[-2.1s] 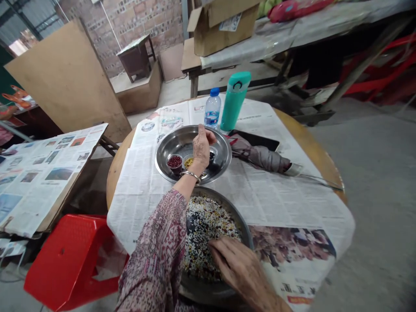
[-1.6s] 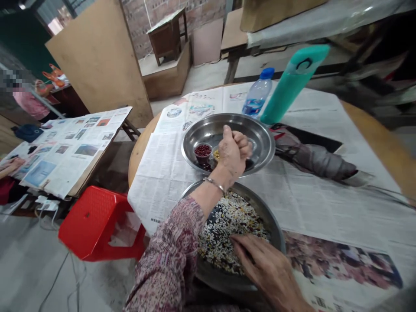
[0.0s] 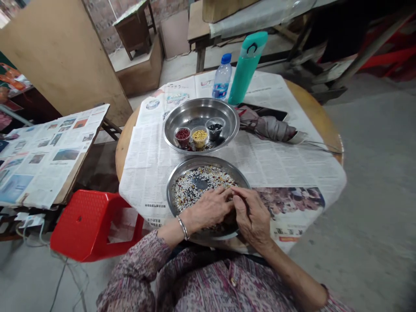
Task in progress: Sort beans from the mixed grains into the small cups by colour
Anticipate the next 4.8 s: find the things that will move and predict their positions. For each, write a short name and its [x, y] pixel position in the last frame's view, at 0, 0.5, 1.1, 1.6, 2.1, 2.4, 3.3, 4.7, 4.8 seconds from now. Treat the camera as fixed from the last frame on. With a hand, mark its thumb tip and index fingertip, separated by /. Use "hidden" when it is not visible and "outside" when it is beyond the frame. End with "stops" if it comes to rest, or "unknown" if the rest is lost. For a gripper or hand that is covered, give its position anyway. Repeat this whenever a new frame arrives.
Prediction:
left hand: [229, 208]/[236, 203] [201, 215]/[196, 194] [206, 181]/[212, 181] [213, 222]/[214, 211] [195, 203]/[203, 203] [206, 217]/[208, 212] [195, 163]/[196, 165] [181, 196]/[186, 196] [185, 197]/[192, 192]
right hand: [236, 198]/[229, 189] [234, 198]/[227, 188] [232, 197]/[226, 187] [221, 193]/[212, 182] [217, 204]/[207, 203] [215, 212]/[212, 216] [218, 196]/[210, 196] [218, 188]/[212, 178] [213, 184]/[207, 171]

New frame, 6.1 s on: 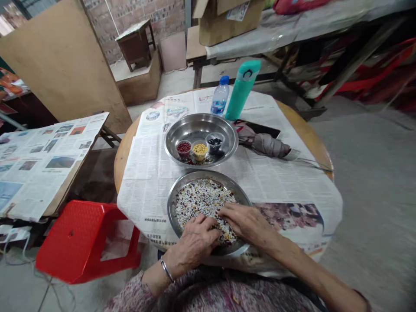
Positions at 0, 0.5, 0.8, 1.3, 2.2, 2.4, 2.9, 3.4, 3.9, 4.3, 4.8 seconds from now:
left hand: [221, 241]/[222, 235] [200, 221]/[206, 219] [203, 222]/[207, 221] [204, 223]/[206, 222] [202, 218]/[206, 218] [199, 218]/[204, 209] [200, 235]/[202, 220] [208, 203]/[208, 195] [212, 210]/[219, 213] [217, 239]/[221, 231] [204, 199]/[211, 199]
right hand: [226, 215]/[221, 220] [205, 149]/[201, 152] [200, 150]/[199, 152] [197, 149]/[198, 150] [213, 202]/[210, 204] [209, 191]/[205, 189] [217, 204]/[213, 204] [232, 209]/[217, 202] [244, 217]/[231, 209] stops

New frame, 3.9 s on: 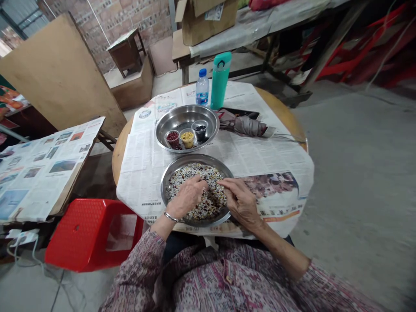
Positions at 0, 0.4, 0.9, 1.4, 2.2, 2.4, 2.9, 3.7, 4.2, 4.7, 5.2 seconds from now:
left hand: [201, 189]/[207, 191] [207, 213]/[209, 206] [193, 180]/[200, 180] [208, 206]/[217, 204] [196, 198]/[201, 200] [195, 214]/[199, 214] [197, 178]/[195, 168] [210, 196]/[216, 196] [190, 213]/[186, 198] [216, 183]/[221, 181] [198, 205]/[200, 205]

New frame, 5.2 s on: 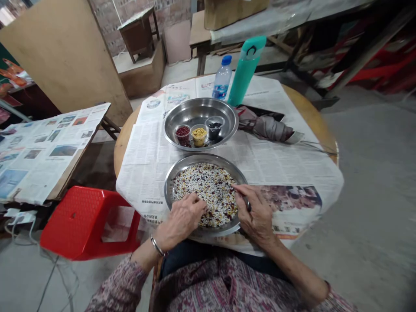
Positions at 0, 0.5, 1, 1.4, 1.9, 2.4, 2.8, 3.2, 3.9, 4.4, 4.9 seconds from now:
black bean: hidden hidden hidden hidden hidden hidden hidden hidden hidden [199, 184] [215, 127]
left hand: [203, 210]/[205, 210] [193, 209]/[197, 206] [201, 212]/[195, 208] [190, 209]/[192, 209] [190, 209]/[190, 207] [190, 208]/[192, 206] [190, 209]/[192, 208] [185, 207]/[190, 205] [189, 208]/[193, 210] stops
right hand: [238, 196]/[231, 187] [219, 203]/[209, 205] [180, 197]/[175, 187] [203, 221]/[202, 222] [214, 180]/[207, 180] [192, 205]/[187, 205] [211, 180]/[206, 180] [199, 215]/[192, 215] [208, 205]/[207, 208] [201, 188]/[199, 190] [216, 125]/[216, 125]

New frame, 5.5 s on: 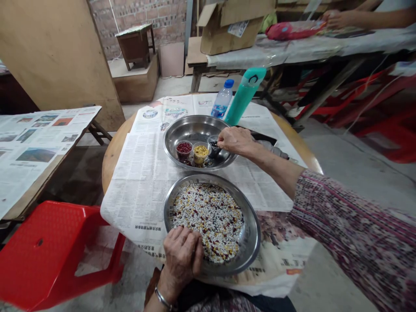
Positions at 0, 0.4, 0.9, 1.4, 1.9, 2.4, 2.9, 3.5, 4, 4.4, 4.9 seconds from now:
left hand: [197, 238]/[202, 239] [198, 238]/[202, 239] [197, 238]/[202, 240] [191, 235]/[195, 228] [198, 236]/[202, 236] [190, 237]/[194, 230] stops
right hand: [220, 142]/[219, 143] [216, 150]/[217, 154] [204, 192]/[202, 194] [209, 221]/[205, 225] [218, 203]/[211, 200] [202, 248]/[197, 249] [220, 236]/[214, 222] [184, 229]/[177, 218] [206, 203]/[201, 194] [219, 256]/[220, 265] [190, 209]/[186, 197]

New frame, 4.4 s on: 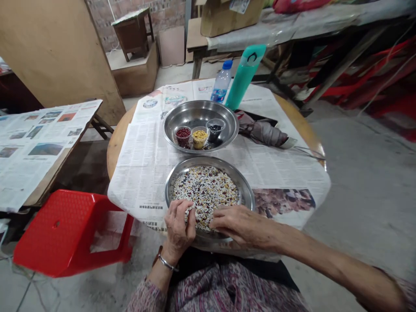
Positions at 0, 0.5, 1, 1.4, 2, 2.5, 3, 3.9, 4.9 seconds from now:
left hand: [190, 211]/[194, 205] [190, 211]/[192, 203] [190, 211]/[193, 204] [196, 200]/[199, 194] [216, 204]/[220, 203] [225, 208]/[232, 203] [203, 215]/[196, 193] [203, 204]/[210, 205] [188, 209]/[193, 209]
right hand: [215, 228]/[217, 235] [189, 189]/[185, 180] [217, 187]/[210, 185] [227, 202]/[217, 200] [239, 198]/[230, 190] [241, 200]/[232, 198] [240, 200]/[232, 198] [240, 200]/[231, 199] [226, 224]/[223, 232]

